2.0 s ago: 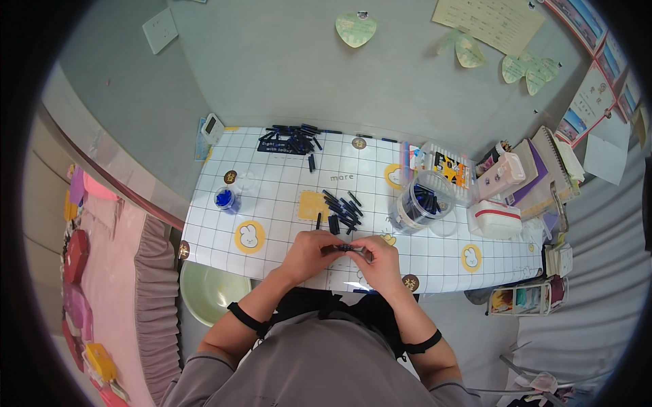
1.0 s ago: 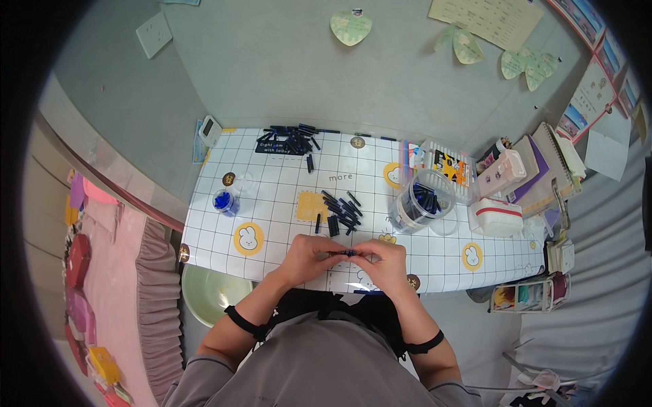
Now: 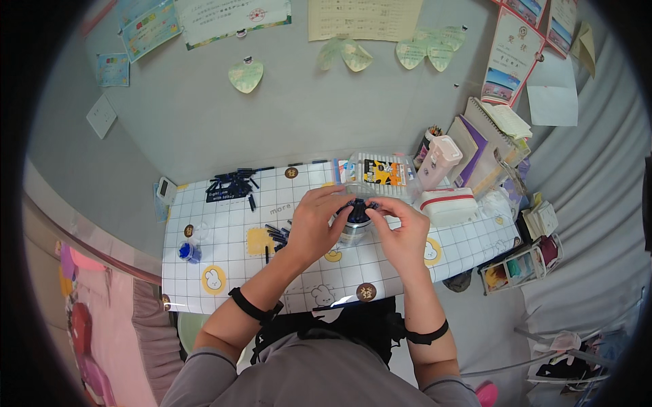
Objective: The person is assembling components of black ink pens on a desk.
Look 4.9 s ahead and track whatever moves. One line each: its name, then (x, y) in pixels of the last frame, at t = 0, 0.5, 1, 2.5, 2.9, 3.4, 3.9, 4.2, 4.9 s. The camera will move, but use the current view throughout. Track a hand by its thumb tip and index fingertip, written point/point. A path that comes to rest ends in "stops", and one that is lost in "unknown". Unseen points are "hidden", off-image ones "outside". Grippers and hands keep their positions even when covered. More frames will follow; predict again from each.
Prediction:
left hand: (349, 209)/(353, 197) (324, 205)/(324, 181) (257, 239)/(257, 222) (271, 258)/(267, 256) (275, 264)/(273, 261) (286, 270)/(281, 263) (283, 276)/(278, 270) (281, 276)/(280, 271) (282, 264)/(279, 256)
right hand: (370, 210)/(373, 198) (360, 208)/(367, 189) (300, 247)/(301, 229) (292, 264)/(290, 259) (295, 255)/(294, 249) (291, 253)/(291, 247) (296, 251)/(289, 246) (296, 249)/(292, 247) (289, 259)/(290, 251)

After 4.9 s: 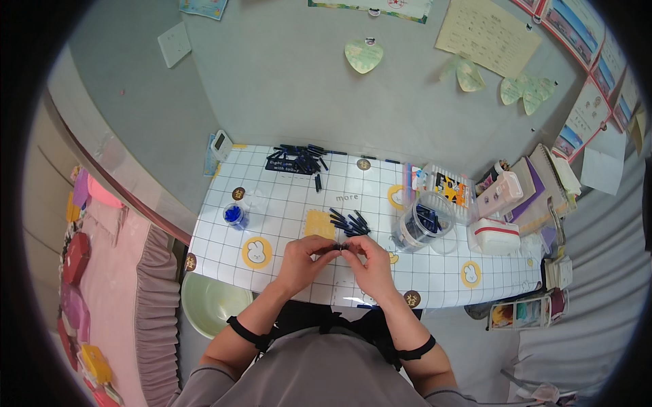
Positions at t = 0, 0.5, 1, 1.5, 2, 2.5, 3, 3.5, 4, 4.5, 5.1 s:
bunch of dark ink cartridges: (340, 247) (347, 258) (347, 260) (346, 262) (388, 262) (438, 218) hidden hidden hidden hidden hidden
left hand: (335, 253)/(334, 244) (341, 262)/(342, 252) (341, 263)/(342, 253) (338, 264)/(341, 256) (382, 266)/(389, 257) (425, 219)/(435, 210) (408, 204)/(421, 190) (334, 214)/(339, 201) (332, 238)/(341, 227) (321, 244)/(325, 230) (329, 250)/(329, 240)
right hand: (343, 250)/(346, 242) (351, 260)/(353, 251) (349, 262)/(351, 249) (349, 263)/(349, 253) (390, 263)/(395, 254) (444, 225)/(452, 212) (437, 216)/(442, 204) (390, 232)/(395, 219) (354, 241)/(355, 230) (357, 241)/(355, 232) (354, 246)/(352, 241)

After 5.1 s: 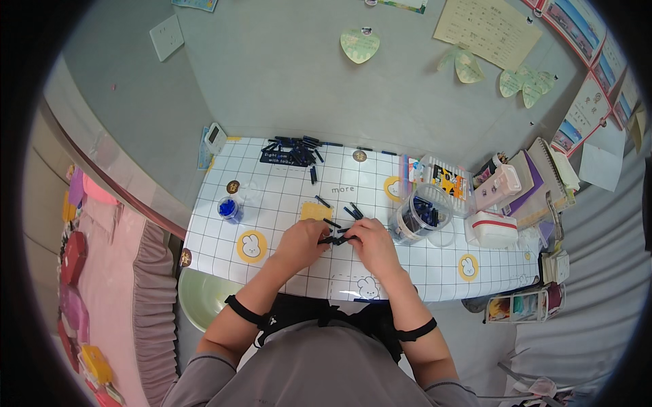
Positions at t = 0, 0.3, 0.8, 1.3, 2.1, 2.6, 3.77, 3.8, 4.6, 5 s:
bunch of dark ink cartridges: (338, 240) (340, 242) (341, 239) (335, 239) (343, 238) (342, 249) (331, 245) (330, 244) (324, 240) (301, 229)
left hand: (326, 243)/(325, 233) (327, 245)/(323, 238) (318, 237)/(319, 229) (311, 239)/(311, 231) (337, 243)/(334, 235) (336, 252)/(339, 243) (324, 247)/(326, 236) (324, 247)/(326, 236) (325, 243)/(324, 234) (305, 231)/(304, 223)
right hand: (351, 239)/(349, 233) (354, 243)/(350, 238) (356, 240)/(354, 234) (343, 243)/(340, 238) (346, 244)/(350, 235) (345, 252)/(350, 243) (333, 248)/(335, 236) (332, 248)/(334, 236) (343, 235)/(342, 227) (330, 242)/(325, 226)

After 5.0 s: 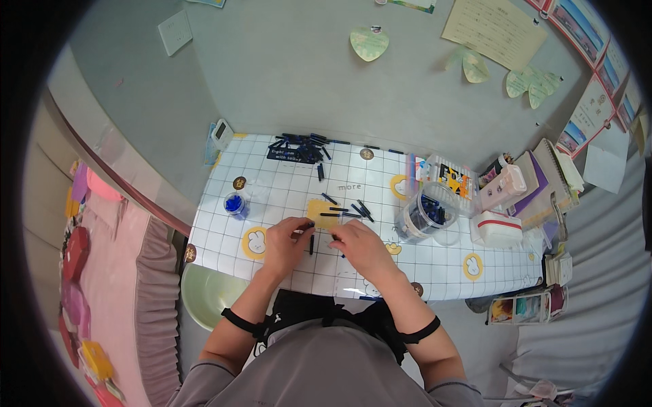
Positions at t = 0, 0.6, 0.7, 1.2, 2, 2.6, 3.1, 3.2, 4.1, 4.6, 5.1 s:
bunch of dark ink cartridges: (307, 226) (290, 220) (290, 219) (323, 233) (328, 238) (434, 204) hidden hidden hidden hidden hidden
left hand: (311, 229)/(310, 221) (290, 223)/(287, 215) (291, 223)/(287, 215) (318, 238)/(316, 229) (323, 240)/(324, 232) (423, 212)/(430, 203) (411, 189)/(422, 173) (389, 178)/(399, 164) (322, 224)/(326, 215) (317, 231)/(320, 221) (322, 227)/(324, 219)
right hand: (336, 240)/(332, 224) (307, 247)/(303, 245) (309, 246)/(305, 244) (327, 236)/(330, 227) (332, 243)/(331, 232) (440, 214)/(447, 202) (442, 207)/(452, 190) (440, 207)/(447, 193) (351, 228)/(346, 214) (342, 229)/(337, 216) (333, 226)/(333, 220)

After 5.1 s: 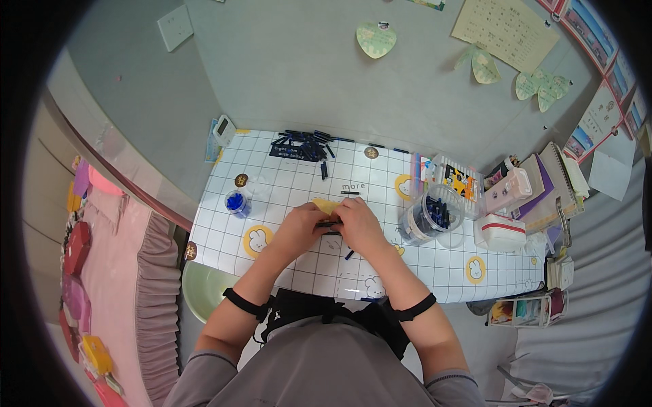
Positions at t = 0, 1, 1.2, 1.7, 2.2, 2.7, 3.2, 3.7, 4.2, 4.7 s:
bunch of dark ink cartridges: (329, 223) (338, 225) (345, 230) (346, 227) (343, 228) (340, 234) (345, 235) (344, 241) (347, 241) (367, 244)
left hand: (325, 226)/(327, 218) (328, 228)/(326, 224) (343, 232)/(340, 229) (342, 234)/(340, 229) (339, 235)/(338, 226) (337, 240)/(335, 232) (342, 241)/(340, 232) (341, 245)/(341, 235) (341, 245)/(342, 234) (360, 246)/(365, 238)
right hand: (336, 225)/(336, 219) (346, 254)/(364, 236) (352, 249)/(367, 231) (357, 241)/(366, 231) (364, 240)/(365, 232) (363, 237)/(363, 231) (349, 241)/(352, 232) (349, 246)/(350, 236) (349, 244)/(351, 234) (371, 248)/(374, 238)

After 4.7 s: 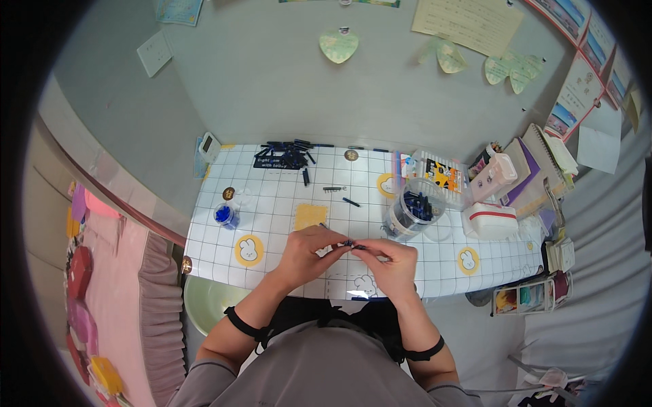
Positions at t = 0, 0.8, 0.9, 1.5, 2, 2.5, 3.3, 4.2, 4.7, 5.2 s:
bunch of dark ink cartridges: (351, 244) (423, 202) hidden hidden hidden hidden hidden hidden hidden hidden
dark ink cartridge: (350, 202) (350, 202) (350, 202) (350, 202) (349, 201) (337, 219) (352, 235) (339, 217) (346, 217) (341, 223)
dark ink cartridge: (332, 188) (332, 188) (332, 188) (332, 188) (332, 188) (332, 188) (332, 188) (333, 190) (341, 226) (331, 227)
left hand: (344, 247)/(348, 238) (411, 207)/(419, 194) (414, 205)/(421, 186) (333, 192)/(336, 173) (313, 238)/(314, 230) (306, 240)/(305, 235) (327, 231)/(328, 230) (325, 198)/(324, 194) (338, 223)/(336, 220) (328, 229)/(327, 225)
right hand: (356, 248)/(358, 238) (433, 209)/(437, 194) (432, 207)/(440, 188) (372, 216)/(374, 194) (352, 216)/(350, 201) (346, 221)/(342, 212) (361, 238)/(355, 231) (345, 213)/(346, 212) (350, 217)/(350, 216) (342, 225)/(342, 219)

